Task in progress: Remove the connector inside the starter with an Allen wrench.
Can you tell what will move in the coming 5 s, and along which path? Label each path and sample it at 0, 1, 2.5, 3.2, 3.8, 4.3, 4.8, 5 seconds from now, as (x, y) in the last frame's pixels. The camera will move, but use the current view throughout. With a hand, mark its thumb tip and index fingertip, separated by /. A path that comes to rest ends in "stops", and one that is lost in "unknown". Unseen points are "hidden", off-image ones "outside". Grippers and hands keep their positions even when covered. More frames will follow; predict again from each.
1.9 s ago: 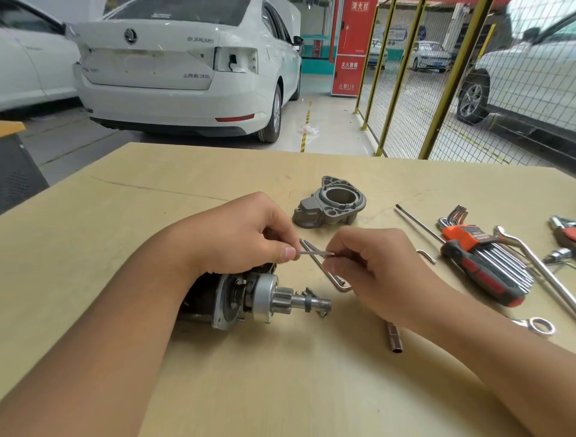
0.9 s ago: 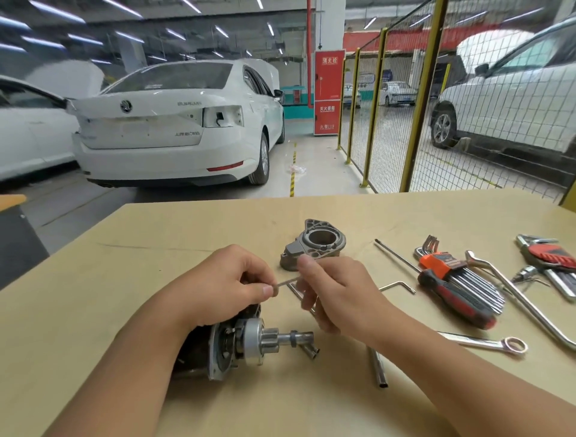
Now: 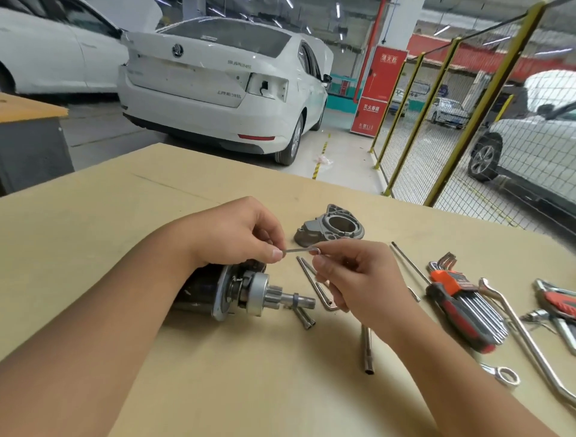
thin silver Allen wrench: (300, 250) (301, 247) (297, 254) (281, 254) (288, 266) (287, 260) (297, 258) (295, 261)
left hand: (280, 255)/(283, 258) (283, 253)/(289, 257) (277, 259)/(286, 260) (251, 233)/(232, 254) (257, 237)/(244, 254) (286, 245)/(287, 248) (281, 260)/(282, 266) (279, 263)/(278, 268)
right hand: (315, 258)/(310, 255) (321, 232)/(323, 273) (312, 257)/(304, 268) (312, 258)/(308, 261) (312, 257)/(313, 258) (325, 260)/(309, 245) (319, 240)/(312, 268) (312, 262)/(315, 266)

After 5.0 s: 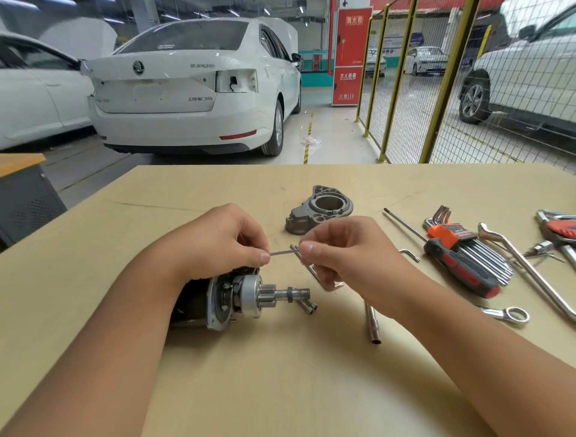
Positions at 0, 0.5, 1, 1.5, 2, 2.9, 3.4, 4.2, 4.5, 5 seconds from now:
thin silver Allen wrench: (283, 252) (282, 251) (281, 254) (281, 252) (282, 252) (282, 250) (282, 250) (272, 259) (271, 264) (275, 271)
left hand: (269, 258)/(268, 263) (267, 256)/(268, 261) (266, 260)/(265, 264) (266, 260)/(268, 260) (268, 259)/(270, 262) (264, 258)/(265, 259) (268, 256)/(272, 260) (232, 236)/(224, 260) (239, 237)/(224, 265) (251, 242)/(241, 261)
right hand: (298, 249)/(302, 253) (302, 225)/(303, 259) (296, 247)/(287, 232) (294, 255)/(301, 266) (297, 242)/(303, 263) (300, 258)/(304, 247) (291, 255)/(294, 244) (300, 265)/(294, 259) (293, 264)/(289, 265) (285, 272)/(289, 278)

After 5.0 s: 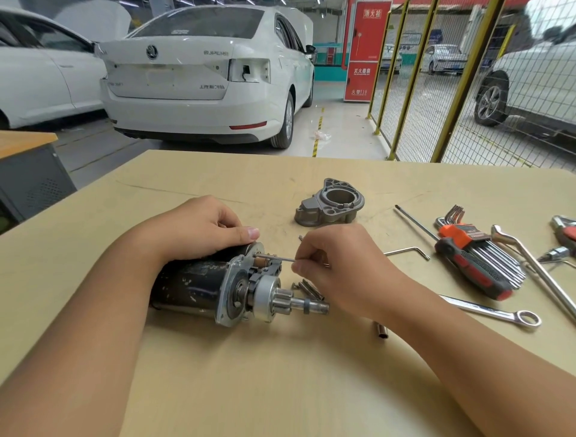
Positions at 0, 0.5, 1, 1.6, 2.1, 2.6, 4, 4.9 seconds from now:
thin silver Allen wrench: (284, 259) (281, 261) (279, 261) (291, 257) (297, 238) (305, 236) hidden (285, 226)
black starter motor with pinion shaft: (230, 289) (232, 292) (233, 293) (233, 293) (233, 295) (235, 295) (238, 294) (243, 295)
left hand: (262, 229)/(250, 248) (267, 233)/(250, 253) (268, 234)/(248, 253) (263, 240)/(270, 247) (270, 265)/(278, 255) (264, 259)/(264, 259) (256, 243)/(265, 259) (253, 235)/(264, 247)
right hand: (294, 262)/(298, 268) (290, 257)/(298, 267) (288, 256)/(295, 269) (289, 262)/(299, 260) (295, 244)/(300, 247) (305, 246)/(312, 250) (270, 258)/(277, 264) (268, 236)/(274, 240)

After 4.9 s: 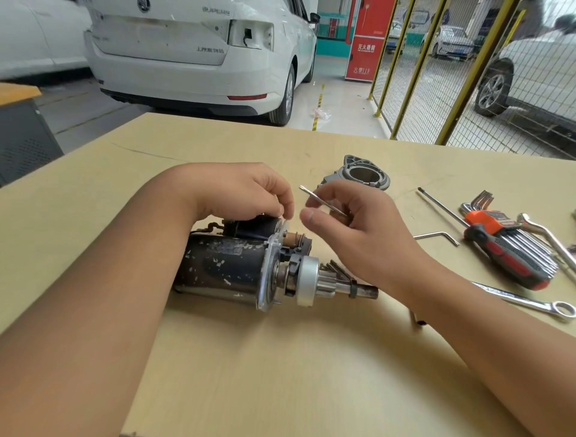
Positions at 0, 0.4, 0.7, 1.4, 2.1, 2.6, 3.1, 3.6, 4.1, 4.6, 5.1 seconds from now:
thin silver Allen wrench: (322, 201) (295, 219) (291, 216) (293, 224) (293, 216) (296, 214) hidden hidden hidden (311, 234) (332, 237)
left hand: (278, 210)/(291, 223) (275, 210)/(283, 223) (277, 211)/(284, 222) (280, 209)/(286, 221) (280, 212)/(286, 224) (281, 208)/(286, 222) (291, 210)/(294, 224) (282, 218)/(298, 231) (284, 214)/(297, 237) (307, 225)/(303, 237) (314, 237)/(319, 242)
right hand: (303, 211)/(308, 216) (290, 231)/(298, 240) (290, 236)/(292, 242) (289, 232)/(288, 238) (289, 240)/(291, 239) (292, 236)/(295, 238) (301, 230)/(311, 243) (301, 233)/(312, 243) (303, 233)/(312, 244) (329, 230)/(310, 233) (323, 244)/(335, 237)

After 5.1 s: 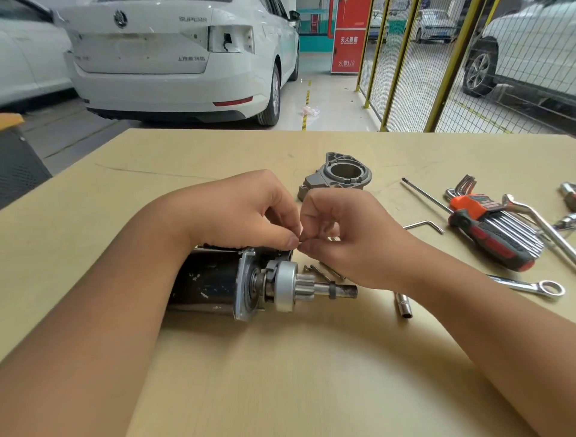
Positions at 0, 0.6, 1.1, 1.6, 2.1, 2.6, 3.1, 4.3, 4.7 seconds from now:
thin silver Allen wrench: (311, 239) (304, 243) (301, 241) (300, 230) (299, 220) (270, 225) (272, 231) stops
left hand: (294, 240)/(298, 244) (289, 242)/(298, 246) (289, 242)/(291, 246) (289, 241)/(291, 246) (254, 207)/(271, 217) (259, 214)/(267, 220) (260, 214)/(266, 221) (264, 216)/(268, 223) (266, 217)/(268, 222)
right hand: (304, 246)/(311, 239) (299, 246)/(300, 243) (296, 242)/(303, 244) (295, 238)/(314, 249) (307, 230)/(324, 226) (272, 239)/(272, 245) stops

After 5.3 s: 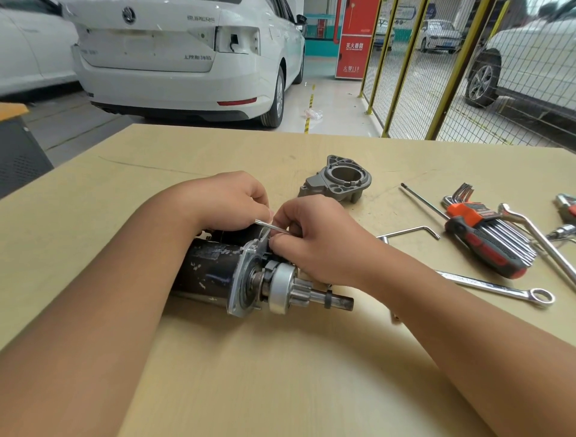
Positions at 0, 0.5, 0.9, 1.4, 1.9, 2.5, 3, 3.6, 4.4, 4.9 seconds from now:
thin silver Allen wrench: (274, 228) (286, 220) (319, 223) (309, 213) (289, 256) (281, 264) (293, 226) (293, 212) (307, 208) (312, 220)
black starter motor with pinion shaft: (240, 278) (241, 278) (240, 278) (239, 278) (239, 277) (239, 284) (242, 303) (256, 303) (268, 302) (264, 300)
small black cylindrical solenoid: (236, 235) (239, 235) (240, 234) (241, 235) (246, 230) (233, 233) (225, 233) (239, 232) (245, 233) (247, 232)
small metal screw: hidden (273, 241) (317, 245) (312, 254) (312, 254) hidden hidden hidden hidden hidden
left hand: (268, 218)/(268, 221) (273, 215)/(269, 221) (274, 212)/(269, 220) (268, 211)/(251, 235) (259, 245)/(272, 241) (249, 245)/(259, 238) (232, 257)/(248, 238) (246, 252)/(256, 240) (255, 234)/(258, 243) (251, 231)/(257, 232)
right hand: (273, 236)/(278, 246) (279, 233)/(286, 245) (324, 236)/(331, 246) (288, 227)/(307, 239) (267, 306)/(270, 241) (264, 318)/(269, 249) (252, 272)/(276, 209) (254, 251)/(276, 228) (271, 248)/(286, 229) (269, 242)/(278, 227)

